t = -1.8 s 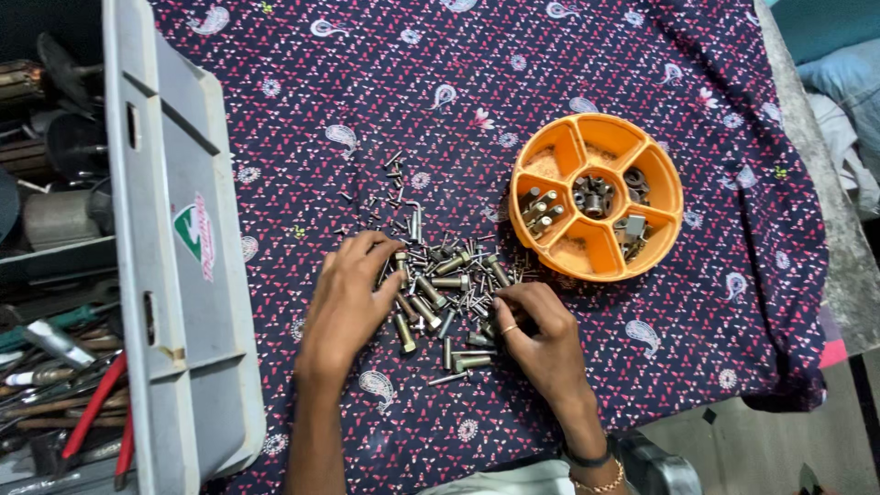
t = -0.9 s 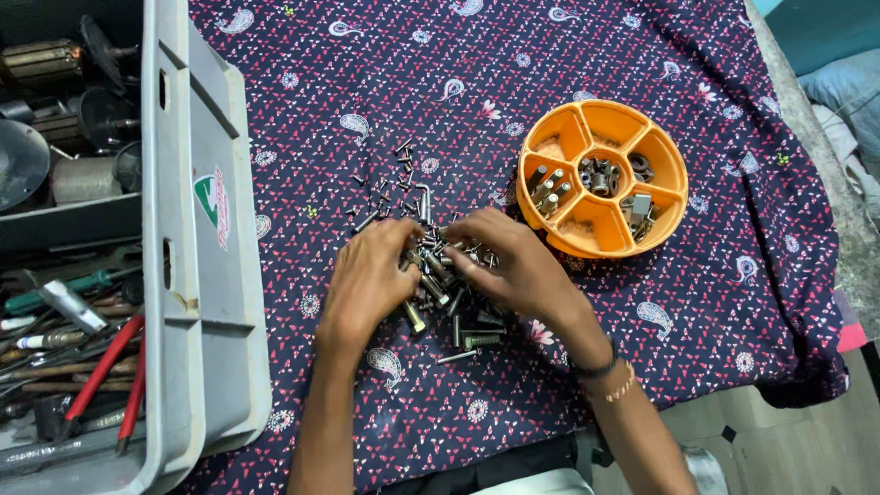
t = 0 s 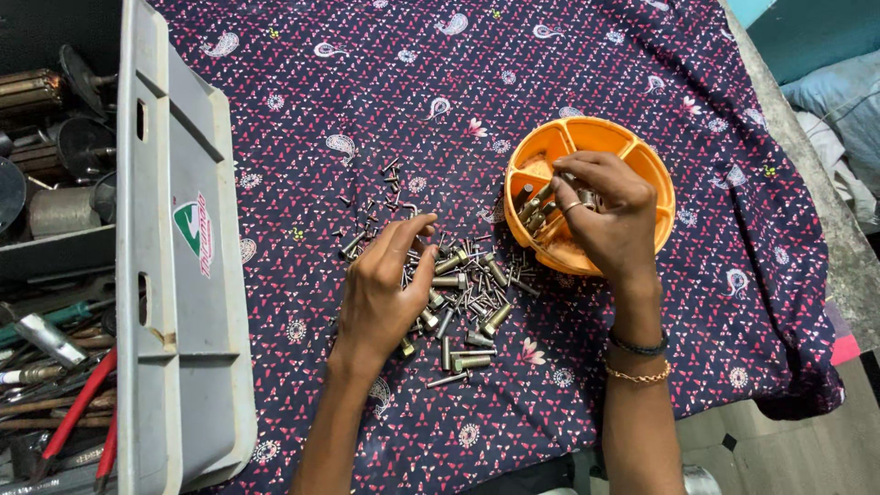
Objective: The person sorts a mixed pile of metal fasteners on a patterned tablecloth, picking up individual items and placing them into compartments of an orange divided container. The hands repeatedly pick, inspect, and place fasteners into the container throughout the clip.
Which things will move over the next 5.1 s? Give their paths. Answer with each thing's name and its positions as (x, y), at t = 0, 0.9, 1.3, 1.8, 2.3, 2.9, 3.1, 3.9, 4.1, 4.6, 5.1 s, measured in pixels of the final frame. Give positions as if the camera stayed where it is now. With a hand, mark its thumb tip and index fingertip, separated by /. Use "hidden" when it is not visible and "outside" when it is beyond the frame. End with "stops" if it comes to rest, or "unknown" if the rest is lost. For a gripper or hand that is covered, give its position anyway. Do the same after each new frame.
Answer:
hex bolt: (545, 194) (540, 200) (538, 198) (535, 198) (534, 201) stops
hex bolt: (450, 281) (450, 281) (450, 281) (450, 281) (450, 281) (450, 281) (450, 281) (450, 281) (450, 281) (446, 281) (478, 274)
left hand: (430, 250)/(428, 215) (439, 262)/(444, 238) (440, 263)/(443, 241) (446, 265)/(447, 247) (444, 265)/(445, 247) (432, 255)/(431, 240) (430, 255)/(429, 239) (431, 262)/(431, 243) (427, 258)/(426, 240) (408, 250)/(406, 237) (412, 254)/(410, 240)
right hand: (558, 183)/(558, 165) (557, 193)/(555, 174) (561, 186)/(560, 171) (551, 184)/(553, 172) (541, 194)/(541, 181) (549, 194)/(546, 177) (550, 203)/(538, 187) (563, 211)/(536, 189) (561, 208)/(536, 188) (458, 304)/(443, 273) (470, 284)/(456, 255)

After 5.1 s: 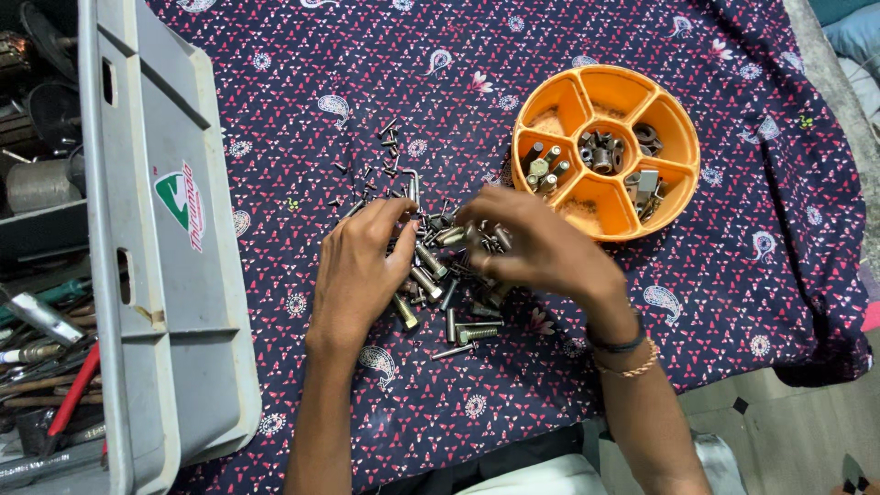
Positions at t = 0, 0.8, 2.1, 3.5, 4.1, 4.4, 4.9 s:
hex bolt: (481, 241) (589, 141) (564, 150) (564, 150) (564, 150) (564, 150) hidden
hex bolt: (451, 234) (451, 234) (449, 236) (575, 166) (567, 170) (563, 174) (551, 166)
right hand: (475, 253)/(459, 222) (590, 141)/(592, 124) (474, 242)/(460, 217) (571, 168)/(578, 148) (575, 172)/(577, 154) (573, 168)/(574, 156) (532, 168)/(548, 154)

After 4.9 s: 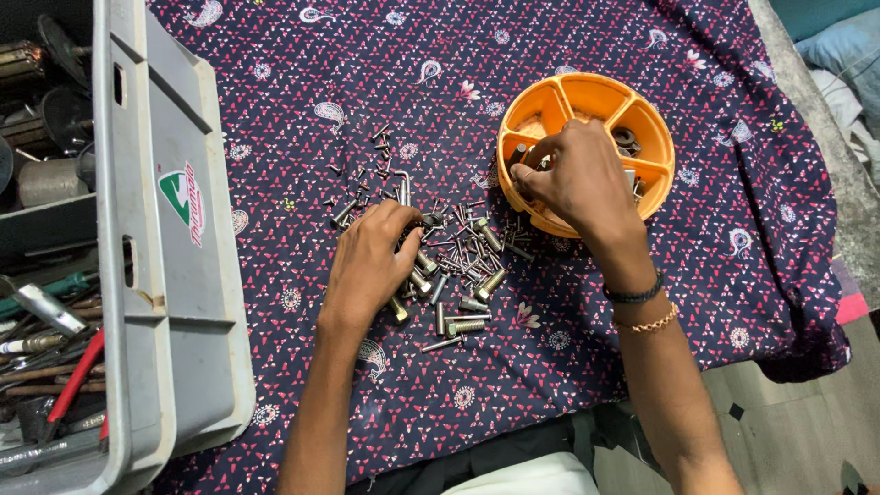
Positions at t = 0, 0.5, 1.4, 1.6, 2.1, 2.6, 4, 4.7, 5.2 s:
hex bolt: (533, 168) (546, 150) (571, 115) (570, 121) (564, 126) (529, 122) (523, 145) stops
hex bolt: (425, 261) (425, 261) (425, 261) (425, 261) (425, 261) (425, 261) (425, 261) (468, 175) (538, 167)
left hand: (418, 229)/(414, 220) (418, 232)/(415, 221) (478, 217)/(524, 165) (475, 212)/(525, 156) (463, 186)/(476, 150) (461, 193)/(467, 157) (378, 177)/(382, 162) (383, 188)/(385, 175) (386, 191)/(389, 177)
right hand: (518, 173)/(533, 160) (516, 172)/(531, 165) (601, 121)/(580, 115) (603, 124)/(575, 116) (592, 113)/(569, 101) (521, 124)/(529, 104) (455, 198)/(452, 182) (479, 192)/(477, 159) (543, 156)/(547, 138)

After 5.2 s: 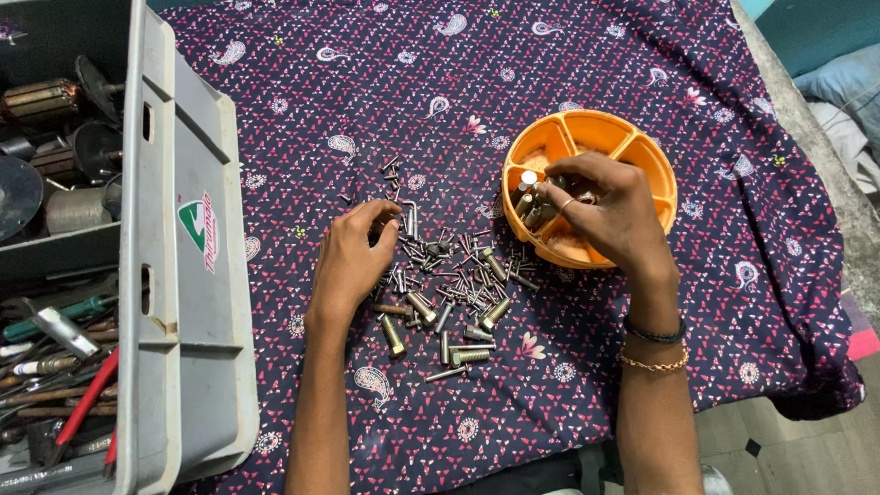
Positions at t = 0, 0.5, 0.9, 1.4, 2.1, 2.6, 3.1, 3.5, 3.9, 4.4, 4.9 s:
hex bolt: (421, 308) (421, 308) (421, 308) (414, 298) (521, 201) (525, 204) (524, 205) stops
rusty bolt: (393, 309) (393, 309) (393, 309) (393, 309) (393, 309) (393, 309) (393, 309) (393, 309) (393, 309) (398, 300) (563, 184)
right hand: (543, 191)/(547, 173) (534, 199)/(538, 181) (493, 220)/(496, 206) (432, 315)/(419, 295) (534, 208)/(529, 187) (525, 219)/(518, 198) (525, 226)/(519, 199) (526, 220)/(518, 204) (434, 292)/(426, 279) (411, 312)/(390, 288) (570, 181)/(571, 161)

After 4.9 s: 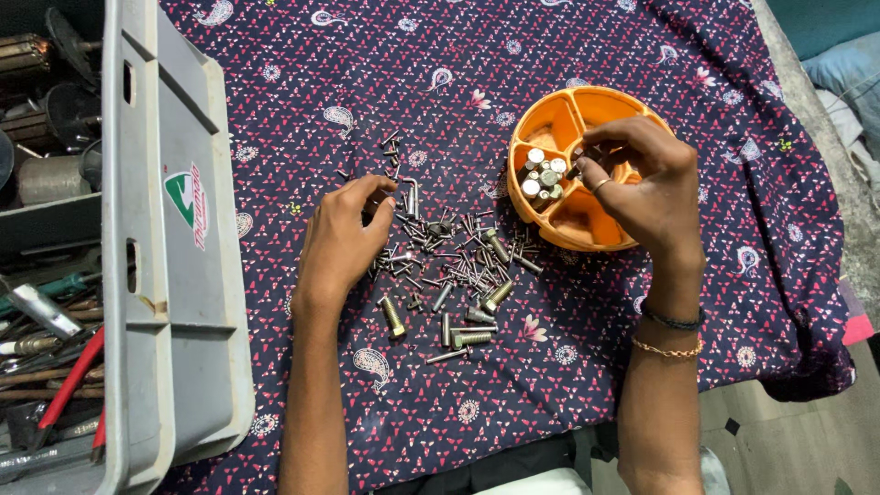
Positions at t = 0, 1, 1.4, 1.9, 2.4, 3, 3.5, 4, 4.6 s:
rusty bolt: (577, 165) (547, 180) (567, 181) stops
long hex bolt: (392, 316) (392, 316) (392, 330) (507, 156) (531, 149) (521, 154) stops
hex bolt: (472, 338) (472, 338) (472, 338) (472, 338) (472, 338) (472, 338) (466, 340) (446, 337) (531, 158)
right hand: (586, 161)/(588, 140) (543, 181)/(542, 166) (394, 351)/(381, 329) (522, 171)/(524, 147) (535, 152)/(538, 138) (492, 193)/(494, 183) (477, 355)/(454, 330) (460, 348)/(445, 324) (531, 171)/(533, 142)

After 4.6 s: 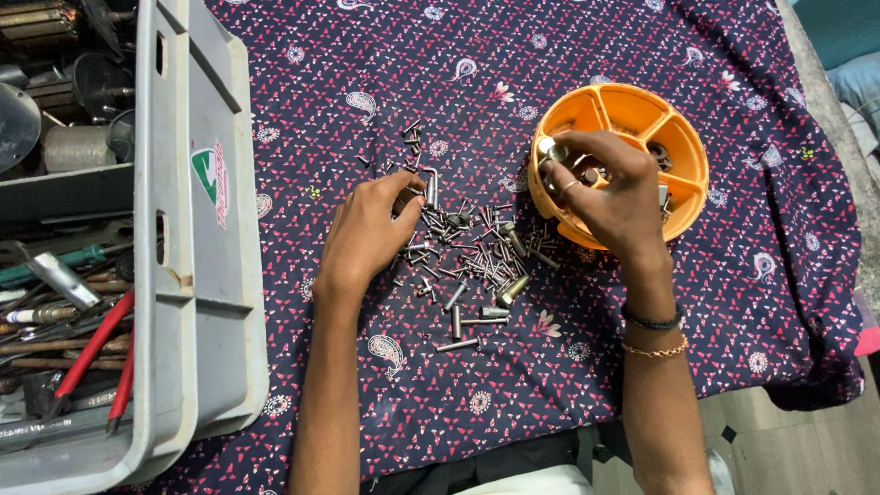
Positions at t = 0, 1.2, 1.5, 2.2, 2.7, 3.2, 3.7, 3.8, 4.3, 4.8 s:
orange divided container: (619, 165) (619, 165) (619, 165) (619, 165) (619, 165) (619, 165) (619, 165) (619, 165) (600, 170) (584, 164)
hex bolt: (555, 154) (553, 173) (551, 172) (556, 164) stops
hex bolt: (512, 290) (512, 290) (512, 290) (515, 298) (603, 128) (591, 141) (592, 168) (579, 164) stops
left hand: (418, 198)/(419, 185) (413, 199)/(417, 185) (416, 201)/(418, 187) (420, 201)/(423, 187) (428, 204)/(427, 189) (494, 224)/(506, 205) (433, 190)/(437, 177) (383, 173)/(384, 158) (430, 195)/(434, 180) (466, 203)/(470, 190)
right hand: (554, 167)/(558, 139) (555, 184)/(548, 166) (552, 193)/(545, 170) (511, 323)/(493, 302) (605, 130)/(602, 102) (587, 144)/(585, 122) (571, 182)/(579, 183) (583, 209)/(602, 203) (537, 237)/(554, 237) (515, 162)/(530, 135)

